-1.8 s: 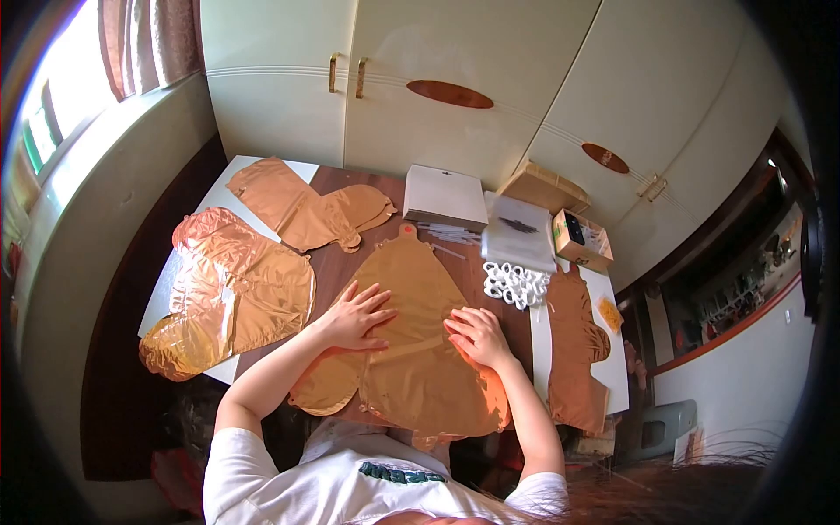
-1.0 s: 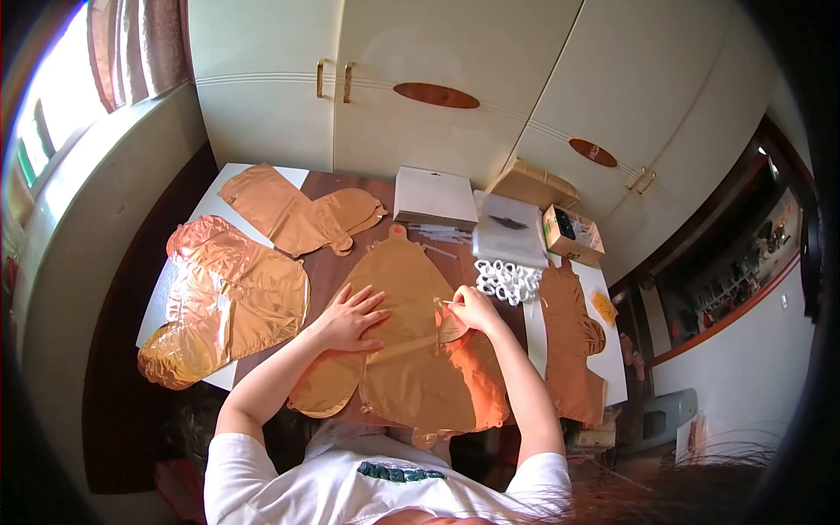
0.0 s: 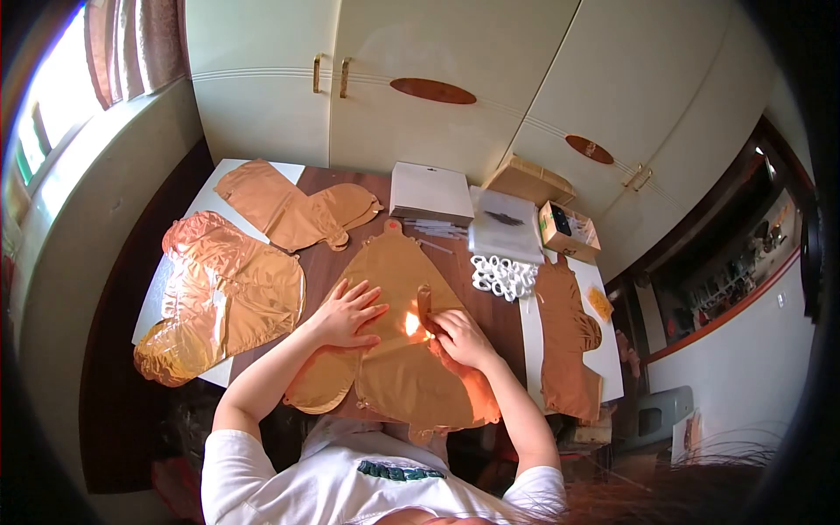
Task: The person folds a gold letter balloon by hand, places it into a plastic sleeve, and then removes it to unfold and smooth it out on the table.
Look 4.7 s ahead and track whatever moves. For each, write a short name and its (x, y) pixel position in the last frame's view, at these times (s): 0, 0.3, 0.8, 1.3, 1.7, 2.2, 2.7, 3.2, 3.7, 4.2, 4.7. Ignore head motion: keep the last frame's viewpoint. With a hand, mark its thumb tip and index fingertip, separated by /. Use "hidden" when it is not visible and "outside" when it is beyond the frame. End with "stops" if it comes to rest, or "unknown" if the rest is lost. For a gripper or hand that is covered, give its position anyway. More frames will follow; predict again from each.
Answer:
right hand: (441, 334)/(433, 316) (435, 332)/(427, 320) (426, 336)/(423, 297) (428, 338)/(424, 290) (427, 338)/(423, 291) (430, 339)/(425, 285) (425, 369)/(419, 336) (497, 414)/(514, 412) (464, 415)/(467, 428) (415, 420)/(416, 408) (405, 418)/(404, 399)

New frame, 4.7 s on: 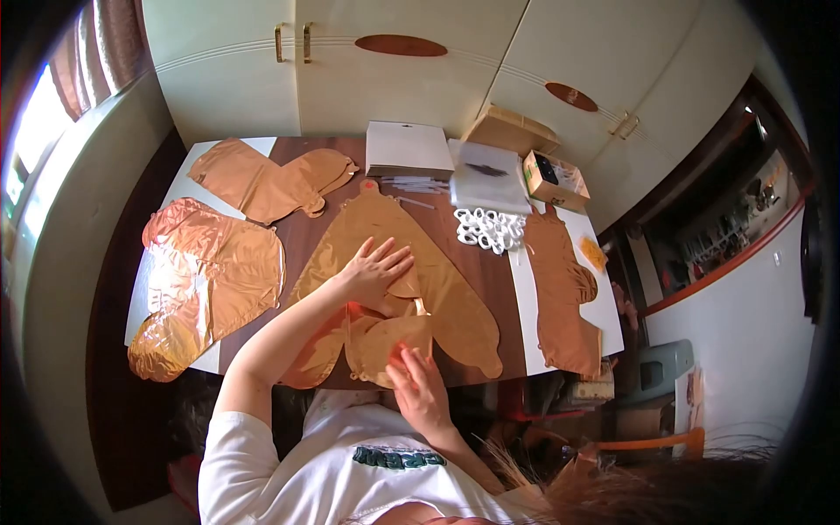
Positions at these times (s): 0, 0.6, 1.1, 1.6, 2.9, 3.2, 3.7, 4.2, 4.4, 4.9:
right hand: (398, 385)/(394, 365) (451, 374)/(470, 355) (420, 376)/(433, 360) (423, 380)/(437, 362) (425, 382)/(432, 367) (427, 380)/(435, 362) (434, 376)/(445, 353) (439, 412)/(457, 374) (469, 384)/(465, 371) (415, 287)/(428, 258)

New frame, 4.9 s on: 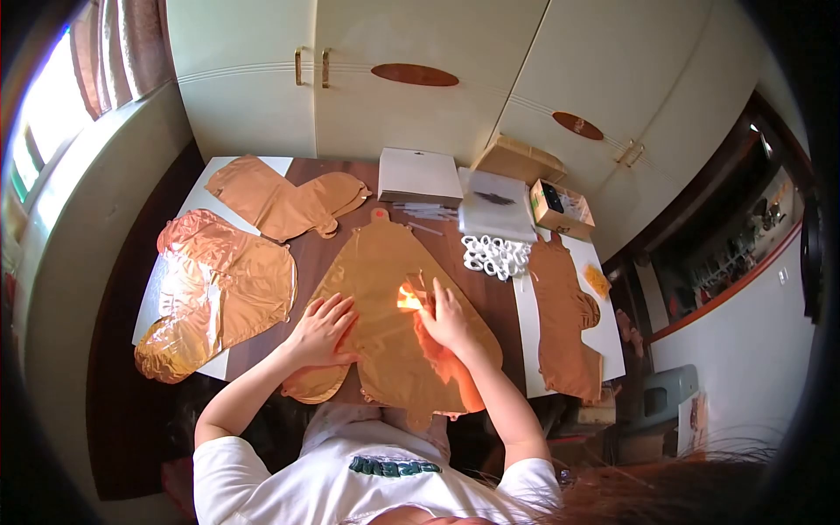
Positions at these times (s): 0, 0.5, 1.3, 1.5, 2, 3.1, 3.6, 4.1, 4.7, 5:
left hand: (357, 358)/(355, 310) (357, 359)/(356, 309) (358, 360)/(355, 307) (358, 360)/(355, 308) (359, 360)/(355, 309) (396, 369)/(417, 316) (393, 372)/(417, 316) unknown
right hand: (421, 309)/(435, 282) (434, 304)/(438, 295) (432, 319)/(424, 309) (427, 313)/(416, 298) (421, 327)/(415, 281) (420, 341)/(422, 294) (494, 403)/(505, 400) (448, 399)/(453, 400) (411, 409)/(407, 401) (410, 410)/(406, 401)

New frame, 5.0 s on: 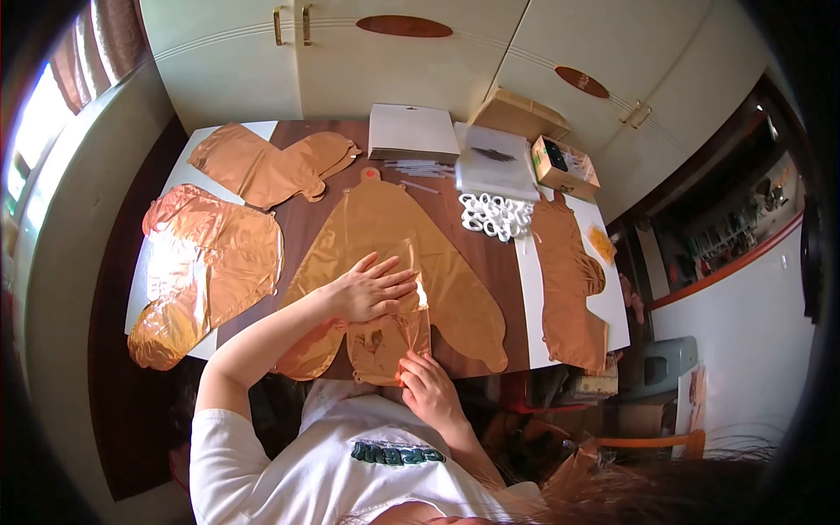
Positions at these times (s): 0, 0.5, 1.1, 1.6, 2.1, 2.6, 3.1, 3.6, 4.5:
left hand: (395, 314)/(412, 283) (387, 344)/(414, 281) stops
right hand: (408, 385)/(403, 375) (425, 358)/(424, 341) (422, 364)/(424, 313) (425, 356)/(429, 311) (422, 355)/(422, 318) (430, 378)/(429, 369) (431, 382)/(431, 381) (433, 387)/(430, 383) (423, 352)/(424, 316)

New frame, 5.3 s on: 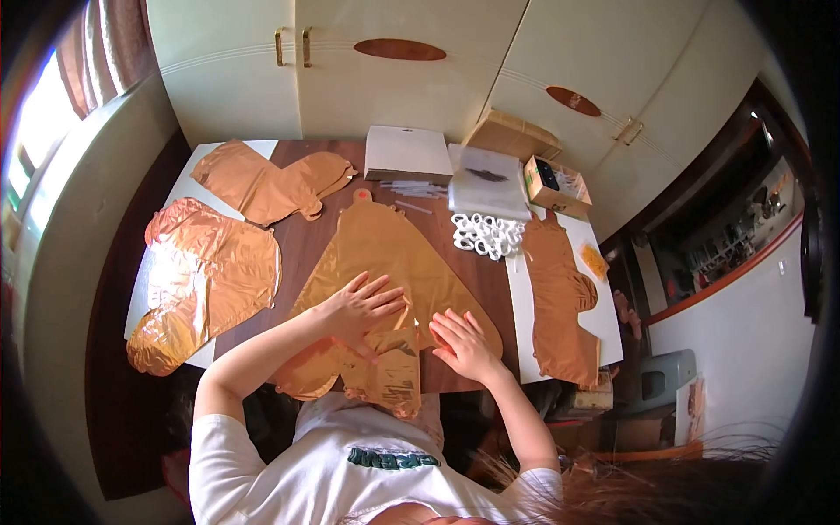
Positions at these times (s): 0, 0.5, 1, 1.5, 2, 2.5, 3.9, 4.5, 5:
left hand: (375, 362)/(402, 300) (372, 363)/(402, 301) (376, 363)/(403, 300) (377, 313)/(387, 294) (393, 293)/(400, 264) (390, 295)/(397, 269) (416, 331)/(419, 289) (427, 322)/(419, 279) (421, 295)/(414, 234)
right hand: (433, 352)/(432, 323) (481, 337)/(499, 334) (437, 339)/(447, 322) (378, 347)/(383, 332) (397, 346)/(394, 330) (442, 345)/(422, 337) (444, 352)/(428, 344) stops

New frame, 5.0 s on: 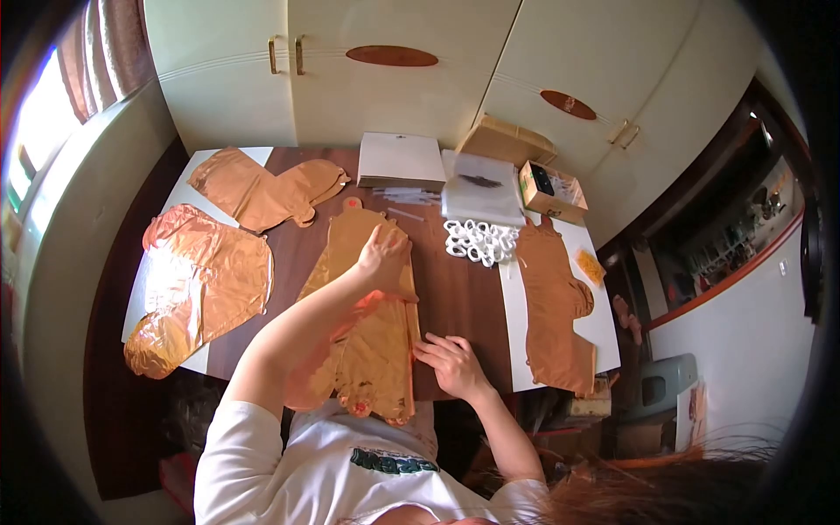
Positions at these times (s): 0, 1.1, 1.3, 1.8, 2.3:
left hand: (412, 302)/(405, 241) (413, 296)/(404, 234) (414, 280)/(402, 228) (398, 231)/(385, 194) (325, 347)/(323, 321)
right hand: (435, 360)/(418, 353) (444, 359)/(419, 351) (443, 359)/(419, 351) (441, 359)/(423, 354) (426, 321)/(424, 316)

